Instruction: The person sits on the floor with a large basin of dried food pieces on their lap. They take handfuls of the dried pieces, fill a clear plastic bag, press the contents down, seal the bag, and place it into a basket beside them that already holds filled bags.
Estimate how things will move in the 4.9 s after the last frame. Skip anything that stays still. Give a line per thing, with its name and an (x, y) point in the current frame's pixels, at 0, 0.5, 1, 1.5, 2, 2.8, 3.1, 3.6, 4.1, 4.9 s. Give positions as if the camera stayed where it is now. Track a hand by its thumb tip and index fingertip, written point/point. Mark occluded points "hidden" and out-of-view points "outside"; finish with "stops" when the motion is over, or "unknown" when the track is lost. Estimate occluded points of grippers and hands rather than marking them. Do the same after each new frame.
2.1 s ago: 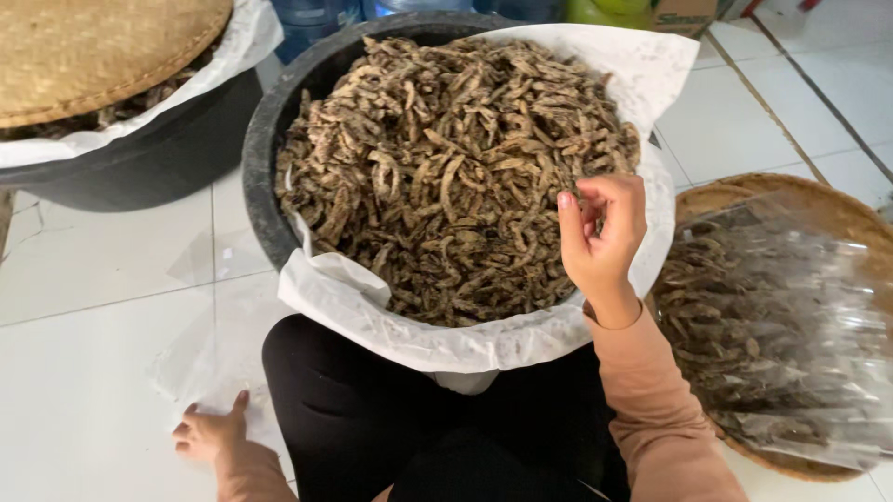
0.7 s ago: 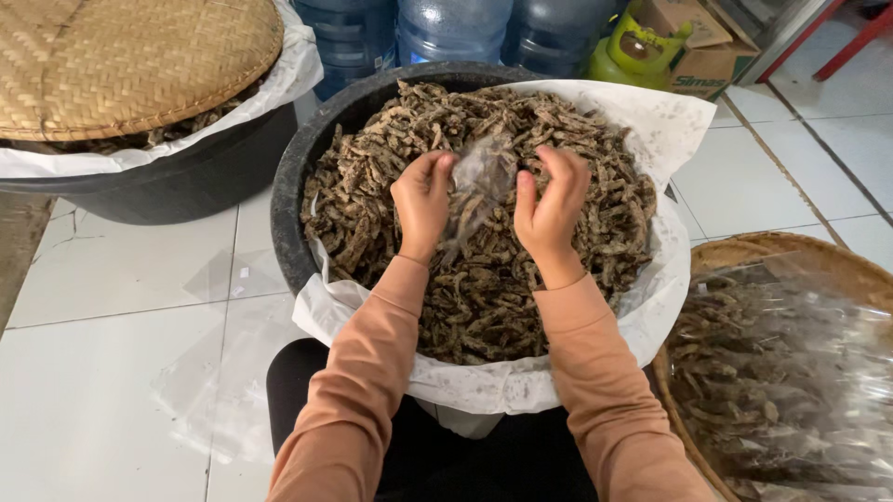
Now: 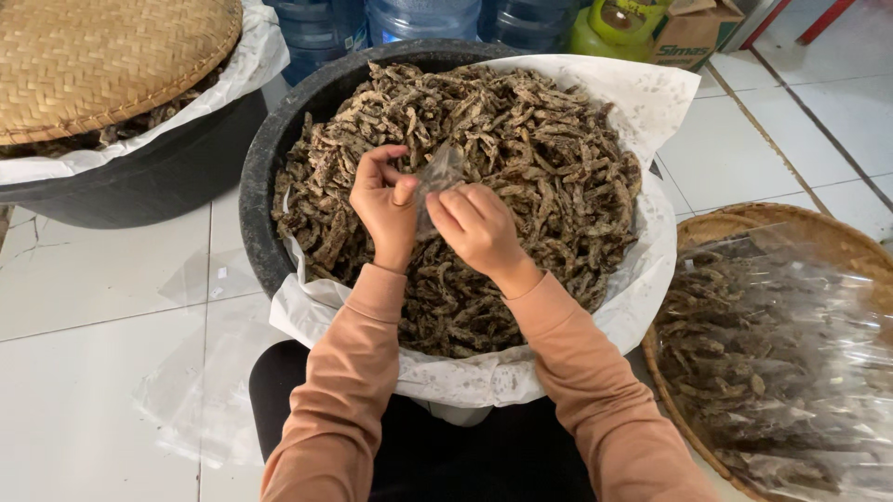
clear plastic bag: (440, 181) (428, 154) (399, 169) (367, 181) (435, 178) (442, 176) (429, 178) (426, 176) (428, 181) (425, 175)
handful of dried food pieces: hidden hidden hidden hidden hidden (603, 83) (485, 92) (492, 121) (429, 188) (415, 193)
left hand: (423, 181)/(403, 151) (463, 241)/(442, 191) (405, 167)/(419, 148) (341, 145)/(301, 128) (339, 171)/(386, 170) (355, 187)/(407, 188) (352, 192)/(409, 186) (339, 201)/(402, 174) (343, 205)/(409, 172) (339, 204)/(387, 176)
right hand: (438, 204)/(432, 192) (427, 213)/(409, 180) (433, 220)/(399, 187) (418, 248)/(398, 209) (443, 262)/(414, 246) (564, 107)/(593, 68) (456, 129)/(479, 87) (490, 120)/(510, 98) (439, 159)/(438, 136) (470, 210)/(470, 177)

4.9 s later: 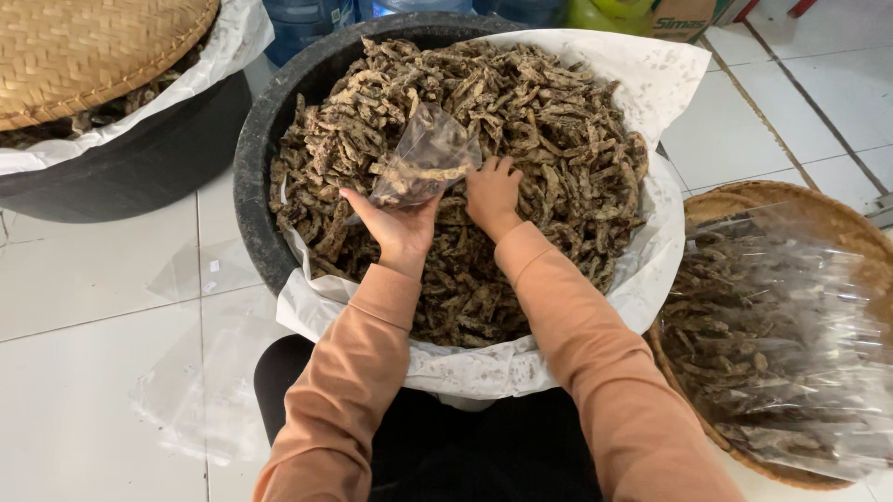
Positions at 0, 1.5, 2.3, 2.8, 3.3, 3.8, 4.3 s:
clear plastic bag: (426, 158) (421, 158) (420, 161) (423, 147) (428, 174) (408, 154) (405, 141)
handful of dried food pieces: (416, 177) (412, 185) (408, 190) (410, 165) (416, 176) (404, 157) (392, 132)
left hand: (338, 191)/(386, 159) (365, 184)/(409, 161) (367, 184)/(405, 154) (360, 180)/(397, 146) (355, 161)/(386, 144) (364, 143)/(388, 130) (410, 143)/(426, 139)
right hand: (472, 193)/(471, 159) (473, 150)/(467, 134) (454, 165)/(463, 161) (493, 146)/(492, 121) (497, 178)/(496, 156) (463, 194)/(466, 185) (434, 194)/(417, 171)

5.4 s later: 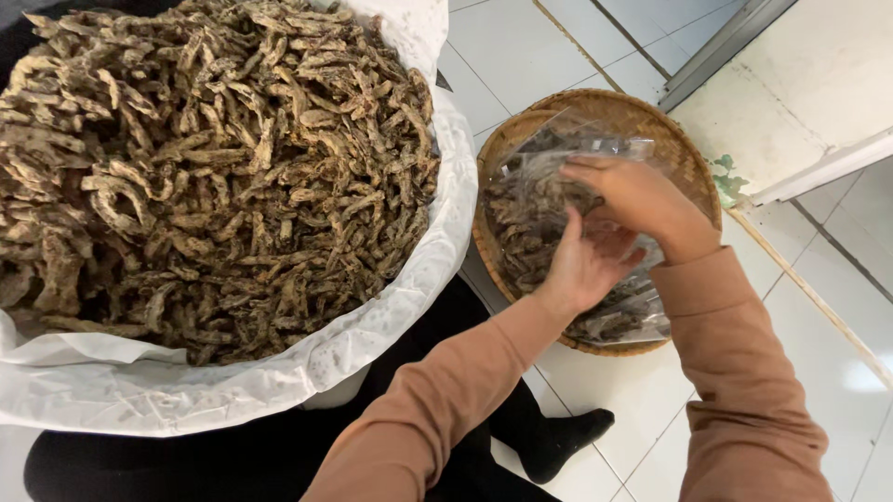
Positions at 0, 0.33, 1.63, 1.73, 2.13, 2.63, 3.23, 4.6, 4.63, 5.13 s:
clear plastic bag: (572, 174) (541, 209) hidden hidden hidden hidden hidden hidden hidden hidden
clear plastic bag: hidden hidden hidden hidden (246, 212) (296, 203) (202, 143) (184, 144) (166, 151) (73, 162)
left hand: (575, 206)/(614, 221) (400, 363)/(419, 341) outside outside (266, 289)/(256, 285) (243, 162)/(242, 142) (179, 108)/(141, 134) (155, 130)/(180, 98) (148, 128)/(160, 102) outside
right hand: (591, 218)/(558, 172) (540, 235)/(509, 206) (540, 338)/(545, 332) (564, 355)/(569, 350) (519, 284)/(534, 254) (338, 137)/(344, 109) (211, 80)/(200, 66) (215, 194)/(170, 114) (212, 199)/(154, 137) (303, 280)/(240, 250)

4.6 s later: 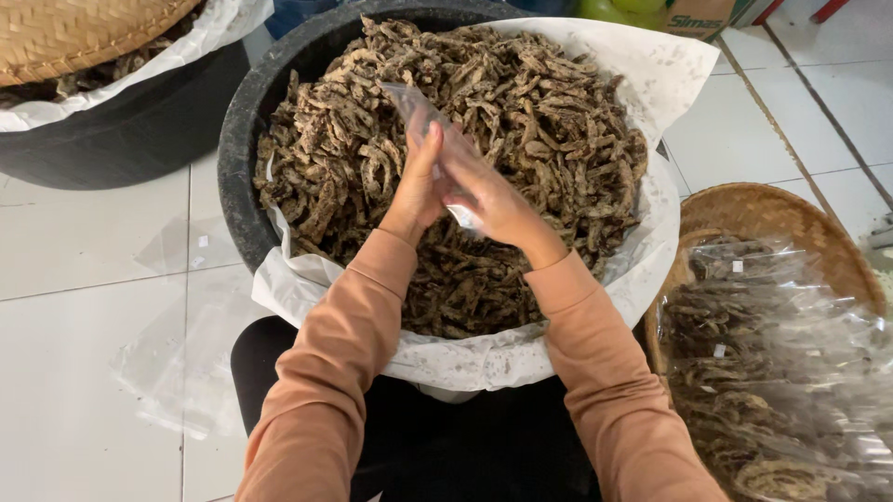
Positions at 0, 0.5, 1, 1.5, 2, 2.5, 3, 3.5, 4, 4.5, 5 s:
clear plastic bag: (435, 151) (363, 139) (440, 132) (451, 133) (433, 124) (445, 133) (431, 118) (441, 127) (453, 148) (425, 137) (419, 146)
handful of dried food pieces: hidden hidden (490, 279) (508, 86) (455, 105) (436, 152) (412, 141) (415, 155) (435, 163) (413, 163) (415, 153)
handful of dried food pieces: hidden hidden hidden hidden hidden hidden hidden (603, 95) (486, 121) hidden hidden
left hand: (447, 134)/(437, 110) (315, 93)/(309, 75) (352, 131)/(412, 138) (371, 144)/(426, 136) (354, 154)/(409, 140) (355, 158)/(413, 138) (347, 151)/(404, 122) (355, 154)/(409, 140) (368, 158)/(427, 136) (347, 171)/(409, 144) (368, 149)/(407, 127)
right hand: (445, 197)/(436, 139) (472, 287)/(435, 243) (501, 278)/(484, 261) (498, 99)/(507, 50) (488, 102)/(481, 75) (478, 85)/(479, 74) (513, 216)/(482, 175) (563, 118)/(572, 98) (511, 128)/(517, 99) (462, 119)/(450, 108) (436, 130)/(440, 120)

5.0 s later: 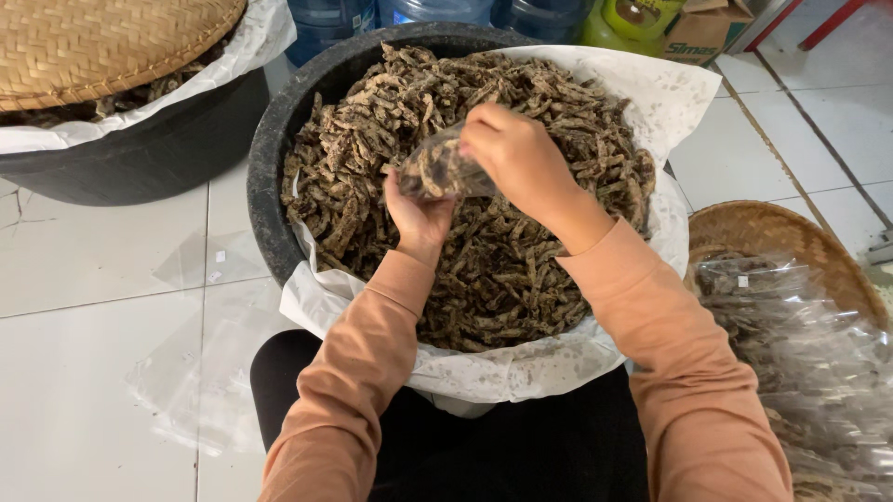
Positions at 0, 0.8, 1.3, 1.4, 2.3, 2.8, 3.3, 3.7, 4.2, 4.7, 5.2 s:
clear plastic bag: (444, 167) (437, 153) (421, 150) (427, 152) (461, 175) (833, 290) (770, 297) (747, 283) stops
clear plastic bag: hidden hidden hidden hidden hidden hidden hidden hidden (232, 344) (520, 160) (521, 196)
handful of dried food pieces: (435, 173) (436, 162) (409, 159) (412, 158) (459, 181) (819, 291) hidden hidden hidden hidden hidden
left hand: (388, 169)/(424, 148) (400, 139)/(429, 131) (359, 143)/(390, 126) (362, 145)/(390, 126) (432, 166)/(464, 159) (385, 265)/(350, 233) (243, 356)/(186, 379) (223, 375)/(218, 380) (191, 320)/(186, 318) (521, 199)/(524, 166) (501, 181)/(481, 180)
right hand: (461, 152)/(465, 143) (464, 174)/(451, 153) (495, 245)/(485, 208) (494, 228)/(488, 212) (489, 219)/(498, 185) (819, 327)/(827, 268) (744, 299)/(721, 273) (868, 242)/(869, 229) (597, 210)/(608, 172) (595, 114)/(594, 89) (548, 134)/(560, 103)

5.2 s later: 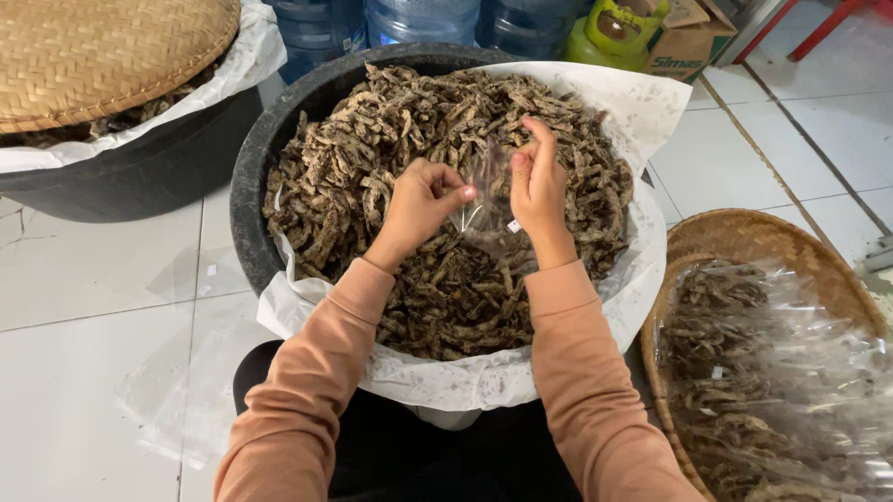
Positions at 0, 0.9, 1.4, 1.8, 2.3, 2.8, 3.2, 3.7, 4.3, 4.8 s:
clear plastic bag: (495, 206) (361, 132) (495, 153) (500, 205) (407, 160) (420, 154) (433, 155) (436, 162) (441, 158) (444, 163)
handful of dried food pieces: hidden hidden hidden hidden hidden hidden (584, 113) (466, 126) (474, 92) (448, 174)
left hand: (476, 192)/(458, 192) (435, 153)/(424, 119) (512, 245)/(530, 185) (495, 172)/(447, 130) (336, 148)/(376, 141) (356, 162)/(403, 161) (365, 167)/(399, 172) (381, 173)/(422, 168) (376, 183)/(418, 172) (376, 185)/(420, 170)
right hand: (518, 145)/(528, 116) (465, 182)/(448, 148) (509, 153)/(509, 108) (467, 202)/(460, 152) (522, 341)/(480, 288) (522, 298)/(489, 283) (558, 154)/(543, 110) (482, 159)/(440, 106) (449, 88)/(462, 75) (463, 84)/(461, 71)

